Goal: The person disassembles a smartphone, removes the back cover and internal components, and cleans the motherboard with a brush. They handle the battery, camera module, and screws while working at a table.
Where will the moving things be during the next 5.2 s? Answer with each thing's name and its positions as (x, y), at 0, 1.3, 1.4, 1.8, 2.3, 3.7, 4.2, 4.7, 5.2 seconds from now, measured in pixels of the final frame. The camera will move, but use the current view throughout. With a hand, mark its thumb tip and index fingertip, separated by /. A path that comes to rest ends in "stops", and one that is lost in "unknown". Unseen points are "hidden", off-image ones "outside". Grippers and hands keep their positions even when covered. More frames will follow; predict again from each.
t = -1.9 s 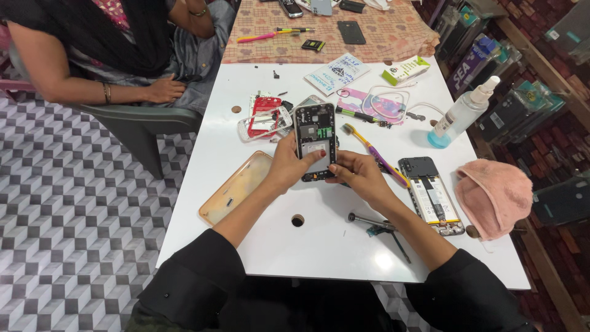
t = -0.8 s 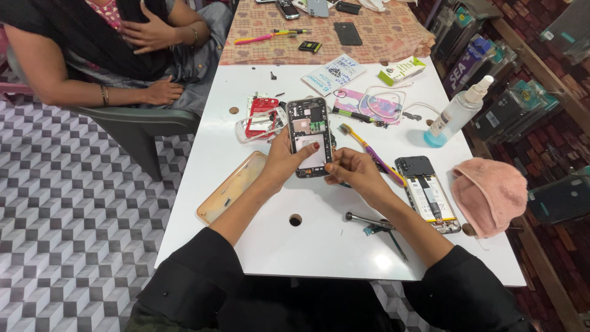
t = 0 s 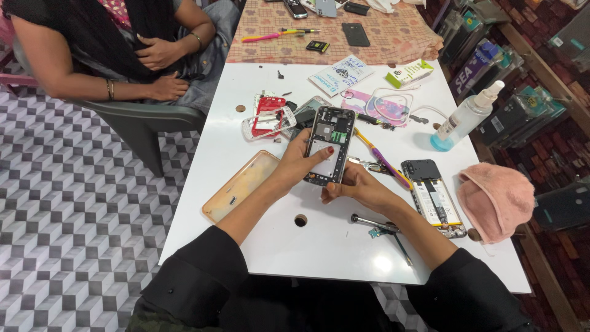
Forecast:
black smartphone body: (329, 146) (331, 128) (333, 127) (330, 130) (332, 131) (354, 141) (346, 145) stops
silver phone housing frame: (328, 146) (330, 128) (332, 126) (328, 129) (326, 131) (339, 152) (336, 149) stops
left hand: (332, 149)/(328, 136) (328, 145)/(327, 133) (322, 134)/(329, 134) (323, 135)/(328, 136) (321, 135)/(331, 138) (324, 167)/(335, 138) (316, 178)/(333, 135) (311, 179)/(331, 134) (310, 177)/(329, 132)
right hand: (329, 186)/(323, 176) (337, 163)/(334, 154) (338, 157)/(334, 149) (327, 175)/(331, 140) (336, 170)/(339, 160) (363, 145)/(386, 107) (358, 150)/(373, 116) (356, 153)/(367, 115) (358, 154)/(365, 114)

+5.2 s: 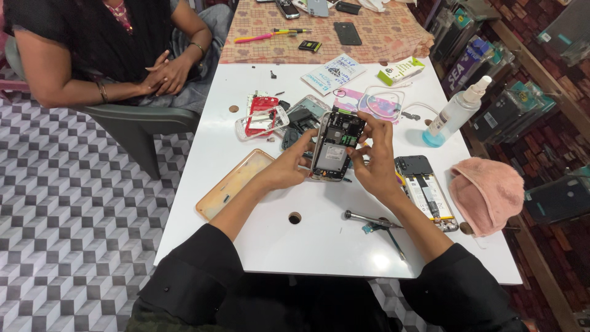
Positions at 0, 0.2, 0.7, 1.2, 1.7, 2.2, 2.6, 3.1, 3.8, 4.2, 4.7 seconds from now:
black smartphone body: (337, 143) (337, 145) (336, 146) (337, 147) (338, 146) (337, 146) (337, 147) (333, 150) (331, 161) (332, 160) (326, 165)
silver phone housing frame: (329, 146) (329, 146) (329, 146) (330, 146) (331, 145) (331, 145) (331, 146) (330, 149) (331, 158) (332, 158) (326, 162)
left hand: (305, 176)/(323, 131) (305, 176)/(324, 130) (304, 175)/(323, 130) (307, 176)/(324, 131) (311, 175)/(325, 131) (310, 172)/(321, 131) (310, 174)/(324, 131) (329, 163)/(322, 129) (327, 154)/(331, 142) (325, 158)/(332, 142) (329, 158)/(336, 145)
right hand: (352, 151)/(358, 112) (352, 152)/(357, 114) (349, 154)/(353, 116) (347, 154)/(353, 117) (348, 154)/(355, 118) (346, 154)/(353, 117) (346, 156)/(352, 118) (343, 154)/(348, 116) (350, 149)/(346, 133) (350, 153)/(347, 141) (340, 163)/(338, 149)

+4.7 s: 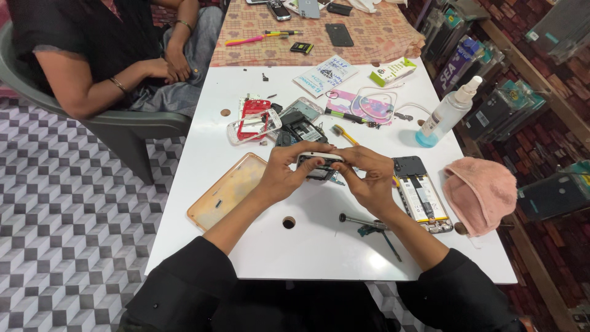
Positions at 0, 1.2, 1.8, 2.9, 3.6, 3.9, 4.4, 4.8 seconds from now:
black smartphone body: (320, 167) (331, 158) stops
silver phone housing frame: (320, 164) (330, 157) (328, 156) (324, 148) (326, 149) stops
left hand: (323, 160)/(329, 147) (321, 154)/(325, 142) (320, 163)/(325, 141) (312, 141)/(321, 129) (315, 144)/(323, 131) stops
right hand: (334, 165)/(332, 151) (354, 138)/(354, 119) (337, 153)/(342, 122) (342, 150)/(344, 131) (337, 154)/(334, 135) (338, 154)/(337, 135) stops

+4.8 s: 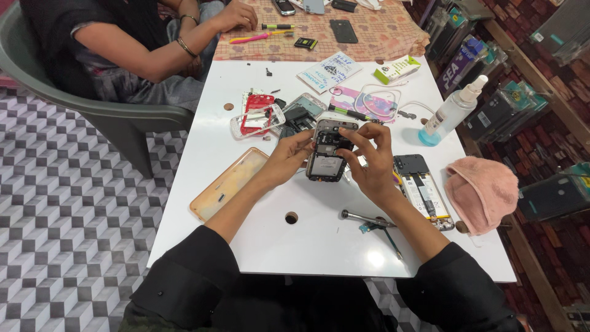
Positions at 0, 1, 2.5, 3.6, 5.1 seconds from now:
black smartphone body: (330, 154) (331, 154) (326, 159) (321, 166) (336, 168)
silver phone housing frame: (330, 148) (330, 149) (326, 156) (323, 161) (328, 156)
left hand: (317, 142)/(328, 128) (318, 142)/(328, 130) (318, 147)/(321, 131) (328, 165)/(327, 152) (318, 146)/(330, 147)
right hand: (338, 151)/(343, 129) (340, 148)/(344, 126) (339, 154)/(348, 124) (335, 169)/(336, 151) (347, 144)/(348, 132)

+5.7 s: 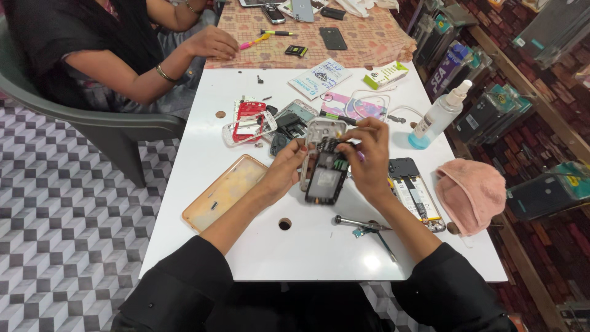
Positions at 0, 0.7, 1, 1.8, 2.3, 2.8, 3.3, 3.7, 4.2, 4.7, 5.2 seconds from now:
black smartphone body: (327, 173) (370, 169) (363, 174) (294, 113) (288, 140) (281, 150) (284, 157) (264, 161) (271, 158) (291, 158) (296, 156)
silver phone housing frame: (320, 153) (307, 168) (304, 171) (304, 171) (304, 171) (304, 171) (304, 171) (302, 170) (305, 164) (321, 156) (322, 159)
metal precision screwdriver: (359, 223) (359, 223) (359, 223) (363, 218) (359, 150) (367, 143) (354, 149) hidden hidden hidden hidden
left hand: (307, 142)/(316, 145) (297, 155)/(293, 148) (319, 171)/(317, 137) (296, 133)/(284, 115) (274, 116)/(274, 113) (276, 115)/(283, 120) (277, 116)/(284, 119) (258, 110)/(277, 117) (270, 115)/(283, 112) (270, 117)/(298, 105) (266, 122)/(298, 107)
right hand: (341, 145)/(346, 138) (359, 136)/(348, 139) (345, 154)/(336, 150) (353, 221)/(354, 208) (354, 143)/(349, 146) (362, 145)/(366, 130) (348, 152)/(354, 137) (318, 186)/(311, 168) (319, 186)/(319, 166) (332, 159)/(333, 148) (321, 173)/(320, 137)

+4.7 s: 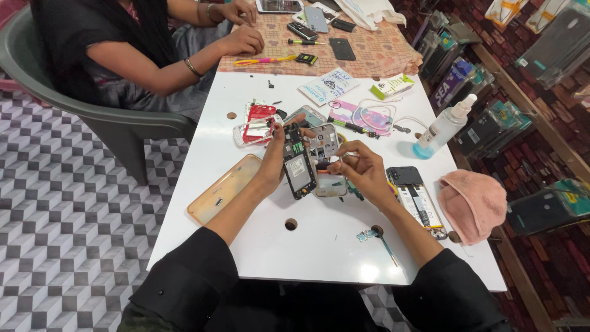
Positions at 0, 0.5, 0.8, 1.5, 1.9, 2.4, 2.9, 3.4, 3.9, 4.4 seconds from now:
black smartphone body: (297, 161) (302, 160) (302, 165) (294, 181) (296, 179) (299, 185) (306, 214) (314, 226) (317, 224) (319, 224)
silver phone housing frame: (327, 160) (328, 164) (326, 163) (315, 178) (317, 177) (389, 142) (378, 151) stops
teal motherboard: (349, 184) (349, 184) (349, 184) (349, 184) (349, 184) (349, 184) (349, 184) (345, 188) (346, 182) (329, 193)
left hand: (278, 121)/(305, 111) (275, 125)/(305, 113) (285, 123)/(310, 120) (290, 127)/(305, 124) (287, 127)/(303, 127) (296, 138)/(306, 139) (314, 176)/(312, 169) (314, 179)/(306, 174) (311, 209)/(297, 200) (296, 165)/(286, 169)
right hand: (337, 165)/(338, 154) (325, 179)/(325, 144) (318, 188)/(332, 133) (305, 191)/(325, 142) (320, 176)/(326, 141) (398, 130)/(410, 109) (374, 150)/(379, 133) (347, 203)/(346, 185) (343, 180)/(340, 165) (333, 181)/(331, 175)

